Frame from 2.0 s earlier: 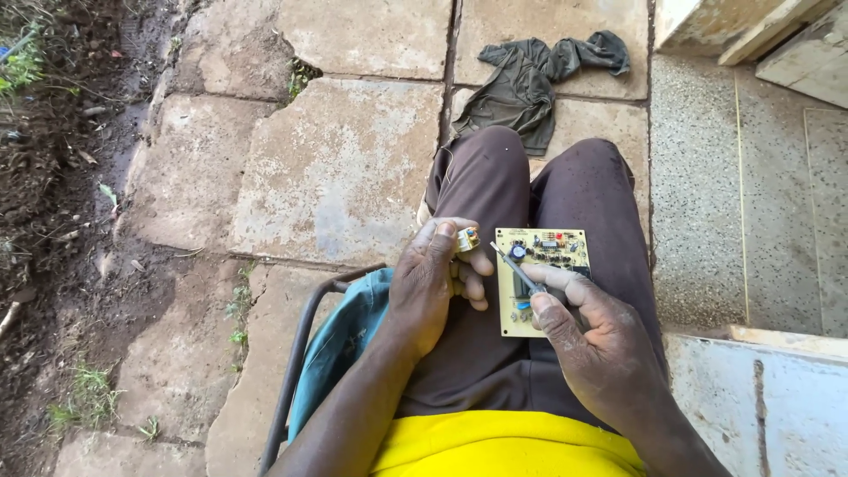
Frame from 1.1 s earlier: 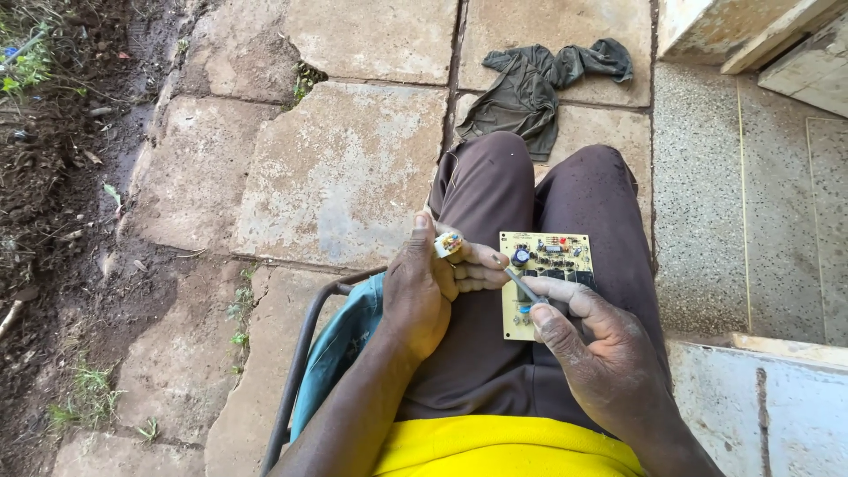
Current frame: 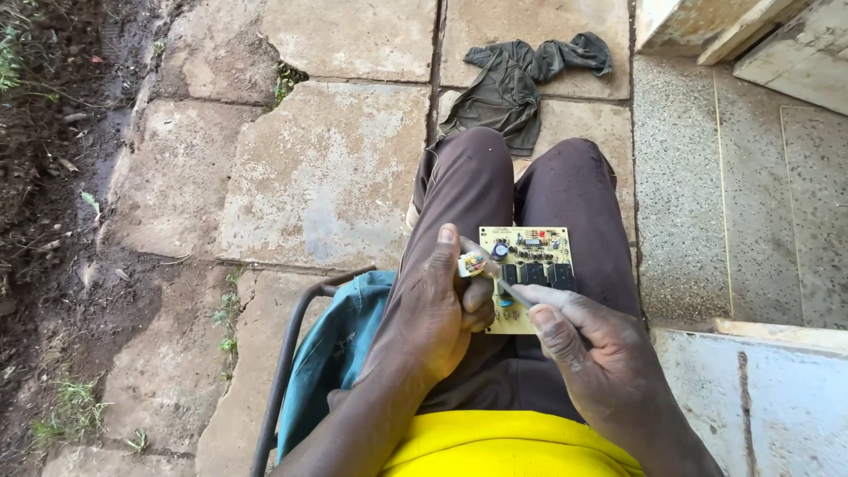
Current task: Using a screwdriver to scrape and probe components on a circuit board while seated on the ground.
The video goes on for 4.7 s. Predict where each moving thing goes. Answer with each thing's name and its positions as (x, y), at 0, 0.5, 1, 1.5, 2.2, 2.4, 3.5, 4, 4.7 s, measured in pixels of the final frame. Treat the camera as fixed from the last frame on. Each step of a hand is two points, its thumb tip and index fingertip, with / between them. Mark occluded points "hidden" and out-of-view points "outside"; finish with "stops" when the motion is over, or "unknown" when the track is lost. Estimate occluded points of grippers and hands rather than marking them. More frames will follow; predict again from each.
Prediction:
yellow circuit board: (529, 278) (529, 278) (529, 278) (529, 278) (529, 278) (529, 278) (529, 278) (529, 278) (501, 277)
clear-handled tester screwdriver: (538, 313) (550, 325) (552, 324) (523, 314) (520, 310) (527, 297) (572, 273) (614, 268) (604, 290)
white connector plug with wire stubs: (470, 264) (479, 275) (482, 277) (471, 268) (466, 259) (484, 264) (532, 286) (573, 289) (545, 302)
left hand: (441, 230)/(487, 267) (448, 236)/(485, 283) (454, 238)/(489, 284) (441, 234)/(474, 272) (436, 226)/(478, 272) (445, 232)/(487, 273) (473, 261)/(515, 300) (516, 314)/(510, 249) (529, 323)/(517, 298)
right hand: (541, 323)/(520, 297) (555, 349)/(529, 313) (556, 347)/(533, 315) (532, 340)/(513, 288) (523, 329)/(509, 292) (529, 312)/(518, 272) (572, 296)/(544, 268) (606, 290)/(586, 278) (565, 332)/(570, 275)

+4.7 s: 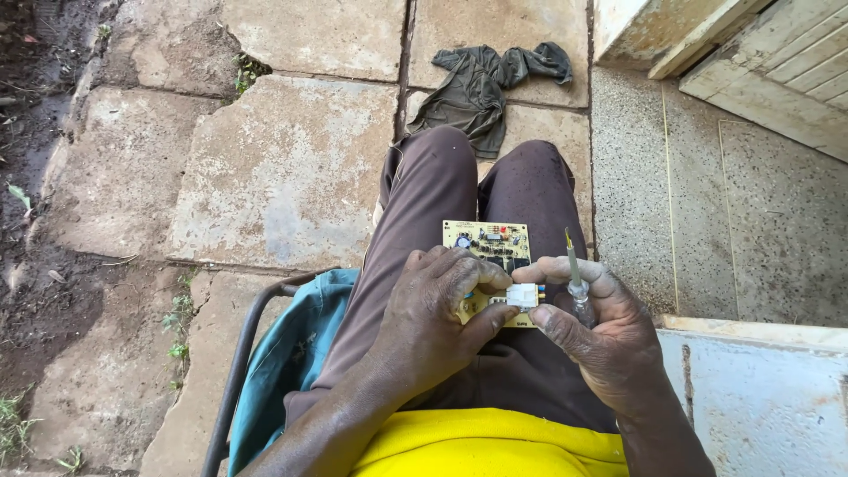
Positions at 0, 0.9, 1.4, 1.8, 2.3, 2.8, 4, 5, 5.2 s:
yellow circuit board: (488, 269) (495, 272) (497, 271) (495, 269) (491, 270) (490, 270) (494, 275) (503, 255) (506, 252)
clear-handled tester screwdriver: (578, 284) (583, 284) (571, 292) (556, 301) (557, 288) (554, 290) (550, 295) (568, 270) (585, 262)
white connector plug with wire stubs: (523, 295) (537, 286) (529, 291) (520, 300) (514, 290) (512, 294) (509, 299) (524, 276) (534, 270)
left hand: (510, 315)/(500, 291) (487, 288)/(495, 267) (487, 293)/(495, 273) (511, 313)/(511, 286) (500, 304)/(503, 280) (500, 300)/(503, 281) (477, 326)/(515, 267) (502, 321)/(455, 192) (501, 308)/(474, 199)
right hand: (542, 324)/(547, 270) (544, 308)/(552, 282) (541, 317)/(538, 283) (512, 329)/(526, 292) (530, 312)/(525, 282) (521, 319)/(522, 282) (518, 319)/(524, 295) (540, 296)/(540, 268) (550, 291)/(550, 261)

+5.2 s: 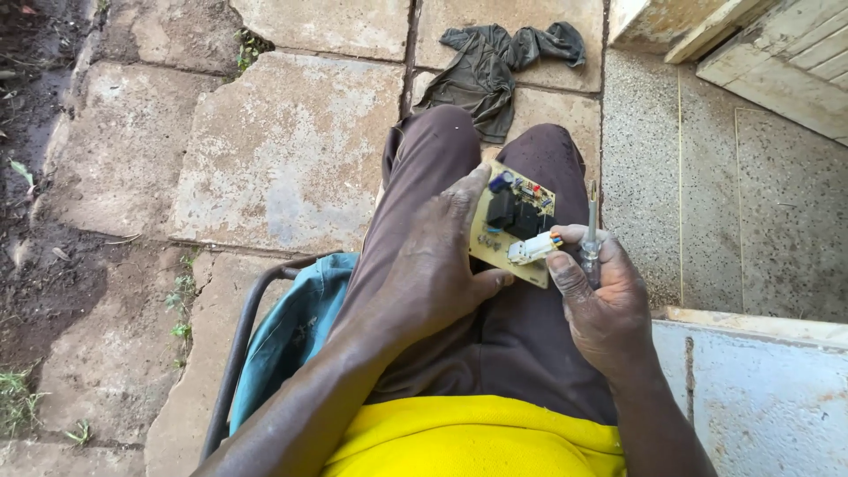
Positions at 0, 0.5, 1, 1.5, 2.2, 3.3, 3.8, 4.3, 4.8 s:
yellow circuit board: (513, 223) (534, 200) (532, 199) (537, 193) (537, 200) stops
clear-handled tester screwdriver: (591, 238) (590, 244) (600, 237) (615, 233) (591, 239) (589, 268) (581, 268) (582, 261) (584, 257)
white connector plug with wire stubs: (539, 245) (541, 240) (550, 241) (551, 223) (536, 228) (536, 282) stops
left hand: (505, 282)/(481, 171) (496, 184)/(526, 140) (473, 152)/(534, 156) (478, 146)/(545, 157) (483, 153)/(549, 171) (479, 154)/(553, 167) (488, 158)/(548, 170) stops
right hand: (555, 267)/(556, 237) (556, 249)/(553, 223) (572, 252)/(561, 222) (563, 252)/(579, 222) (544, 252)/(560, 227) (591, 301)/(591, 262) (566, 293)/(600, 255) (567, 266)/(593, 254) (571, 259)/(591, 253)

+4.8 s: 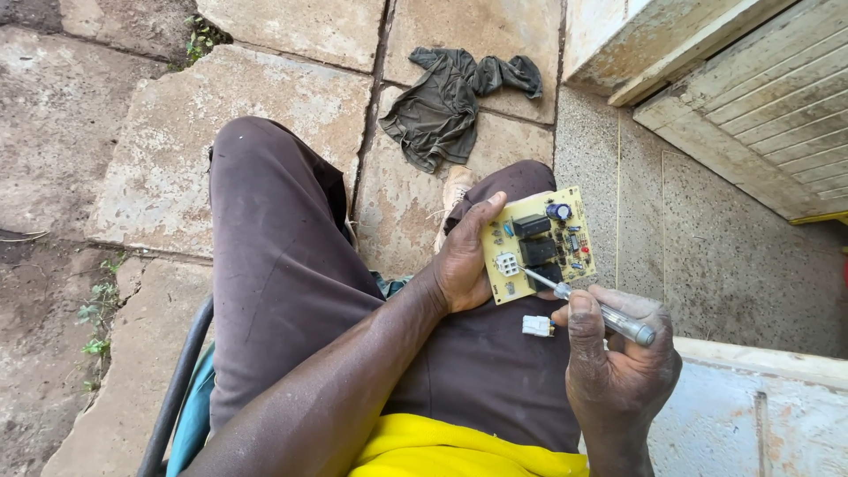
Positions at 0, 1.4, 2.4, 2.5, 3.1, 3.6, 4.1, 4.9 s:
yellow circuit board: (537, 245) (537, 247) (547, 247) (555, 248) (544, 251) (549, 254) (545, 257) (538, 254)
clear-handled tester screwdriver: (590, 306) (588, 291) (571, 304) (576, 311) (626, 291) (605, 295) (638, 303) (601, 333)
left hand: (496, 199)/(544, 216) (501, 203)/(547, 217) (517, 212)/(546, 224) (520, 218)/(546, 211) (517, 219)/(539, 217) (521, 224)/(541, 225) (519, 231)/(552, 213) (507, 228)/(537, 211)
right hand: (577, 307)/(596, 302) (566, 293)/(586, 284) (539, 301)/(551, 278) (540, 302)/(552, 278) (604, 286)/(600, 273) (570, 288)/(577, 276) (609, 296)/(614, 287) (569, 348)/(569, 314)

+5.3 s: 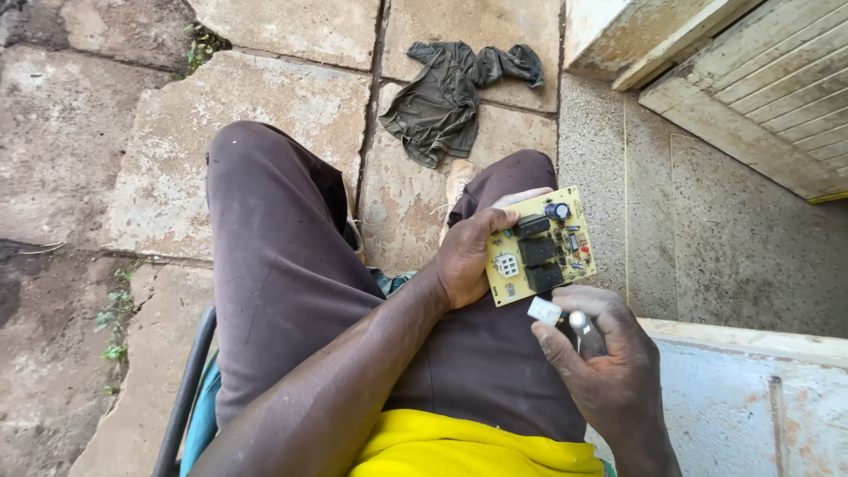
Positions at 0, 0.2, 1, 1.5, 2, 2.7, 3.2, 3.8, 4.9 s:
yellow circuit board: (538, 246) (538, 247) (537, 249) (536, 248) (537, 243) (538, 233) (537, 233) (515, 227) (506, 224)
clear-handled tester screwdriver: (583, 331) (571, 314) (565, 308) (568, 314) (560, 305) (560, 323) (559, 310) (644, 279) (599, 363)
white connector plug with wire stubs: (545, 311) (537, 283) (517, 277) (517, 277) (517, 273) (521, 281) (522, 278) (493, 253) (471, 238)
left hand: (510, 220)/(539, 198) (509, 220)/(531, 221) (514, 225)/(531, 239) (510, 222)/(530, 235) (513, 228)/(535, 230) (527, 244)/(553, 204) (529, 248)/(556, 204) (460, 199)/(496, 196) (434, 202)/(467, 208)
right hand: (539, 337)/(559, 304) (537, 313)/(558, 281) (524, 301)/(539, 273) (524, 305)/(554, 254) (521, 291)/(533, 273) (527, 308)/(541, 289) (522, 303)/(533, 301) (621, 267)/(596, 255) (580, 378)/(583, 363)

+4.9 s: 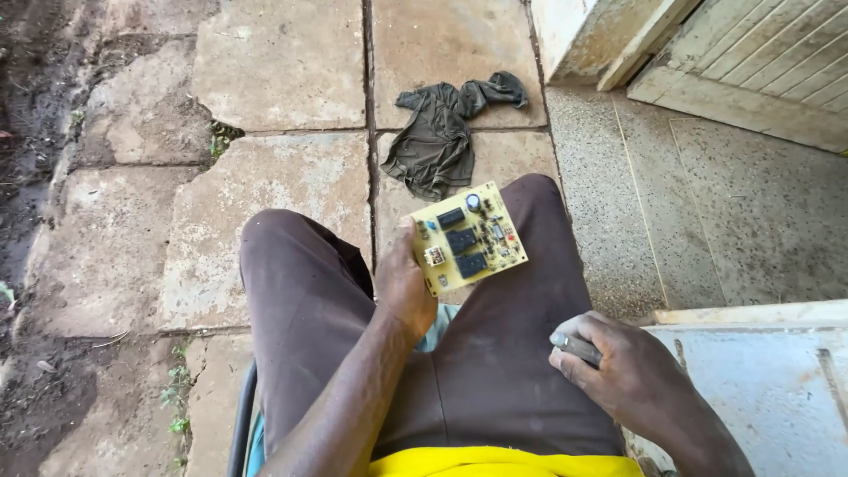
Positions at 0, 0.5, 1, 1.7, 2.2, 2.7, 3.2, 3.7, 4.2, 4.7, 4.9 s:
yellow circuit board: (468, 238) (483, 252) (485, 262) (482, 260) (484, 261) (484, 265) (487, 261) (497, 260) (497, 263) (493, 261) (490, 263)
clear-handled tester screwdriver: (576, 347) (594, 311) (547, 277) (529, 275) (525, 275) (523, 281) (520, 282) (517, 304) (503, 312) (517, 305) (518, 295)
white connector plug with wire stubs: (435, 256) (454, 270) (466, 282) stops
small cream plastic clip: hidden hidden (490, 285) (479, 285) (477, 285) (477, 287) (474, 287) (471, 292) (474, 288) (476, 284) (478, 294)
left hand: (401, 232)/(431, 232) (425, 238)/(452, 240) (443, 235)/(462, 249) (441, 234)/(468, 250) (447, 236)/(473, 254) (447, 236)/(474, 256) (444, 238)/(468, 252) (442, 249)/(470, 242) (442, 251)/(469, 244) stops
right hand: (560, 363)/(564, 350) (551, 332)/(555, 335) (502, 287)/(499, 277) (486, 290)/(489, 285) (486, 290)/(490, 286) (488, 292)/(491, 290) (486, 290)/(491, 289) (483, 308)/(476, 291) (491, 319)/(478, 285) (488, 297)/(485, 280) (490, 303)/(489, 296)

